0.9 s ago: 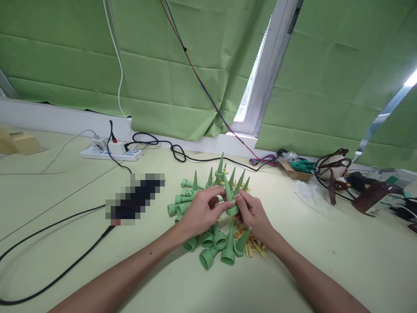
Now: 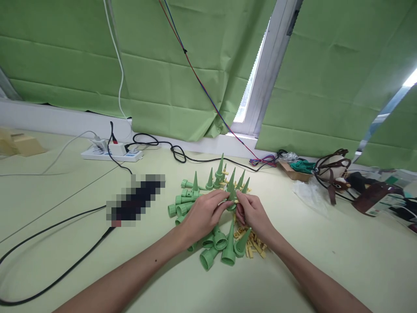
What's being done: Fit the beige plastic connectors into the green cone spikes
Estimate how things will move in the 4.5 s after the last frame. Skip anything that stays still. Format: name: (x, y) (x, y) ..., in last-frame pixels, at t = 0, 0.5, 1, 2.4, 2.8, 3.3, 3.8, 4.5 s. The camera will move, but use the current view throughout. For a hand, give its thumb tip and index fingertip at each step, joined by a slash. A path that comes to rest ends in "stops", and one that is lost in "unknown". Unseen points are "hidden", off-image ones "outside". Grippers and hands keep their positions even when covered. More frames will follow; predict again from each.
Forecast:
green cone spike: (232, 197) (231, 198) (229, 199) (231, 192) (231, 190) (232, 189) (231, 190) (219, 187)
left hand: (230, 201)/(232, 204) (231, 199)/(231, 206) (233, 199)/(227, 208) (233, 195)/(231, 202) (232, 195)/(231, 205) (234, 196)/(232, 204) (232, 195)/(232, 201) (223, 191)/(219, 192)
right hand: (236, 191)/(243, 214) (235, 195)/(241, 213) (234, 199)/(243, 212) (227, 211)/(236, 215) (226, 213)/(238, 215) (227, 212)/(239, 214) (225, 212)/(237, 213) (231, 202)/(230, 209)

